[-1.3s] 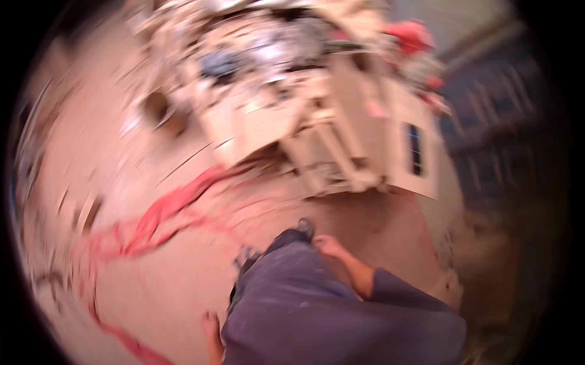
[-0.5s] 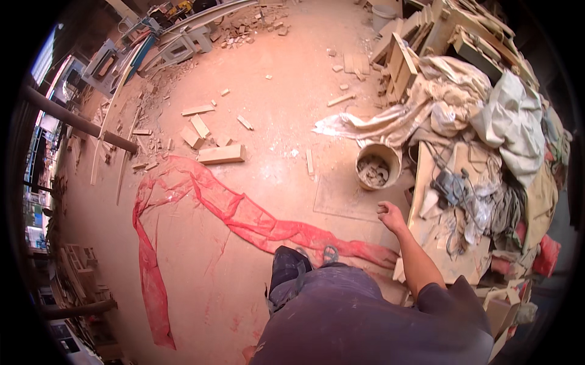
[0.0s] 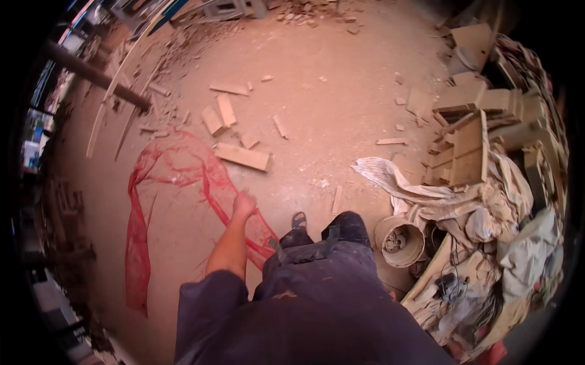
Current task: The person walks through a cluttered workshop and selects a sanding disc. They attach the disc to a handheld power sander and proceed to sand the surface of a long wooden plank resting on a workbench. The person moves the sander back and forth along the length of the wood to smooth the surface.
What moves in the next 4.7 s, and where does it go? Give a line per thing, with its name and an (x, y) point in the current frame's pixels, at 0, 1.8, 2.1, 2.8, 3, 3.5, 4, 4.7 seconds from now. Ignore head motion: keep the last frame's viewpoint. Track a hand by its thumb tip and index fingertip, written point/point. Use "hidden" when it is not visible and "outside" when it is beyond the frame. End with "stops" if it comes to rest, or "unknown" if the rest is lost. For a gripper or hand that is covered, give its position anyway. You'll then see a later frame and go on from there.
left hand: (255, 199)/(254, 190) (351, 1)/(348, 1) (371, 12)/(368, 12) outside outside outside outside outside
right hand: (375, 298)/(374, 292) (427, 19)/(428, 17) (437, 46)/(438, 47) (429, 26)/(429, 28) (439, 11)/(439, 12) (441, 17)/(440, 19) (445, 7)/(445, 8) (442, 5)/(443, 6)

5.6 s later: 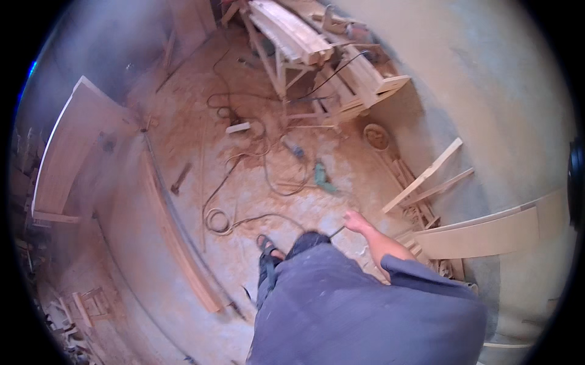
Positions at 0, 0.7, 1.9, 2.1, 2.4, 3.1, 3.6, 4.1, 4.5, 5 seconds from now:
new maroon sanding disc: hidden hidden (373, 73) (372, 72) (393, 54) (253, 29) (259, 17) (255, 14) stops
left hand: (254, 329)/(253, 329) (171, 227)/(172, 228) (283, 41)/(281, 36) (284, 41)/(282, 37) (283, 39)/(280, 35) (249, 28)/(258, 32) (205, 18)/(206, 20) (233, 5)/(233, 1) (237, 6)/(235, 4) (238, 5)/(236, 4)
right hand: (339, 222)/(334, 217) (273, 139)/(273, 136) (378, 72)/(384, 76) (382, 73)/(384, 77) (392, 65)/(394, 64) (260, 38)/(271, 40) (268, 24)/(274, 25) (262, 0)/outside outside outside

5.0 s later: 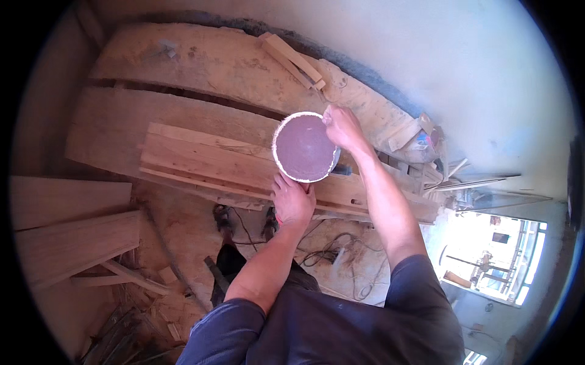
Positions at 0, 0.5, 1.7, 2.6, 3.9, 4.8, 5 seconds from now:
red handheld power sander: (300, 184) (301, 185) (300, 184) (296, 183) (297, 182) (288, 177) (293, 178)
worn purple sanding disc with frayed white edge: (305, 147) (307, 148) (311, 148) (308, 149) (309, 148) (307, 146) (335, 116)
right hand: (329, 118)/(326, 118) (310, 116)/(308, 113) (332, 130)/(338, 132) (334, 149)/(338, 155) (328, 166)/(325, 176) (328, 156)/(328, 172) (392, 28)/(399, 52)

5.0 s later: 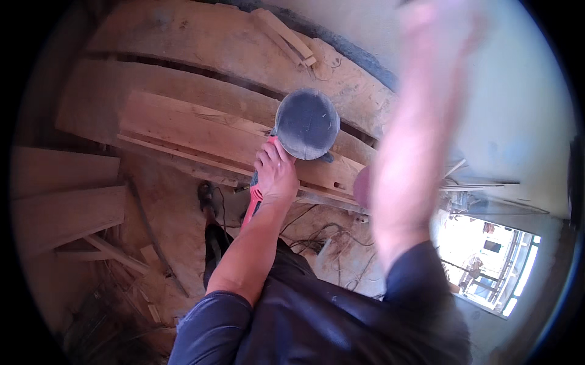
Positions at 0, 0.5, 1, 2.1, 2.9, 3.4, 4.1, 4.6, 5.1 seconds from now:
new maroon sanding disc: (363, 187) (363, 187) hidden (384, 183) (386, 129) (309, 120) (303, 120) (302, 122) (314, 121)
worn purple sanding disc with frayed white edge: (320, 91) (415, 5) hidden hidden hidden hidden hidden hidden hidden
left hand: (288, 160)/(276, 140) (288, 164)/(268, 140) (288, 166)/(270, 147) (283, 165)/(261, 145) (286, 165)/(266, 149) (287, 165)/(269, 144) stops
right hand: outside/(392, 5) (443, 41)/(438, 48) (268, 75)/(273, 78) (361, 161)/(361, 159) (392, 154)/(386, 141) (322, 136)/(327, 133) (319, 137)/(325, 133) (323, 135)/(330, 134) (331, 138)/(336, 142)

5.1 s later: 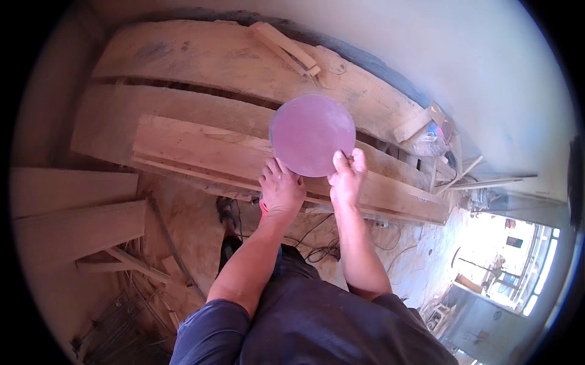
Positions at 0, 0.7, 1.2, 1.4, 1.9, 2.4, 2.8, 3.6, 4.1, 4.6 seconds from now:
red handheld power sander: (287, 172) (286, 167) (289, 171) (286, 174) (279, 177) (291, 195) (302, 186) (258, 188) (181, 166) (265, 197)
new maroon sanding disc: (313, 135) (310, 136) (310, 136) (295, 136) (296, 139) (248, 133) hidden hidden hidden hidden
left hand: (297, 177)/(281, 160) (298, 179)/(279, 155) (301, 179)/(283, 164) (297, 181)/(277, 164) (287, 180)/(271, 166) (297, 199)/(295, 172) (302, 186)/(303, 169) (228, 173)/(230, 172) (152, 166)/(151, 162) (232, 184)/(228, 180)
right hand: (337, 149)/(342, 153) (330, 148)/(336, 149) (331, 103)/(357, 85) (288, 119)/(309, 93) (294, 173)/(312, 144) (290, 259)/(274, 244) (314, 238)/(317, 232) (250, 254)/(253, 251) (205, 222)/(217, 218) (274, 253)/(280, 246)

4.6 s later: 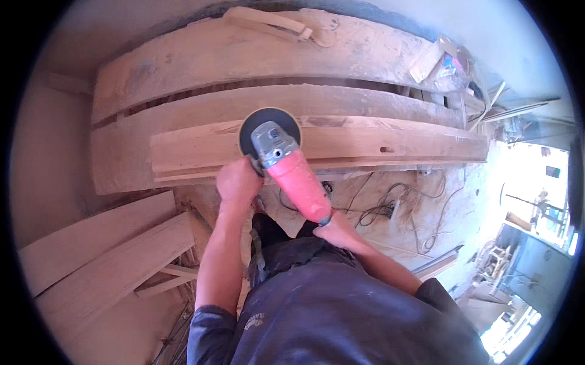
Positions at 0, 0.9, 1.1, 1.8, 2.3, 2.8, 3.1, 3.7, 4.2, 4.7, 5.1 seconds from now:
red handheld power sander: (292, 174) (316, 153) (232, 151) (195, 157) (252, 161) (363, 161) (401, 165) (317, 151) (205, 168) (217, 178) (240, 181)
left hand: (254, 171)/(250, 169) (274, 149)/(274, 147) (195, 160)/(194, 157) (161, 167)/(164, 164) (214, 165)/(211, 160) (329, 149)/(325, 146) (372, 145)/(368, 144) (279, 140)/(277, 138) (174, 180)/(173, 177) (182, 193)/(181, 189) (203, 190)/(200, 188)
right hand: (317, 229)/(322, 220) (327, 218)/(333, 217) (269, 211)/(276, 209) (238, 211)/(244, 206) (281, 223)/(288, 223) (365, 222)/(367, 219) (392, 219)/(396, 218) (332, 215)/(338, 213) (249, 215)/(257, 212) (257, 227)/(267, 222) (276, 230)/(284, 226)

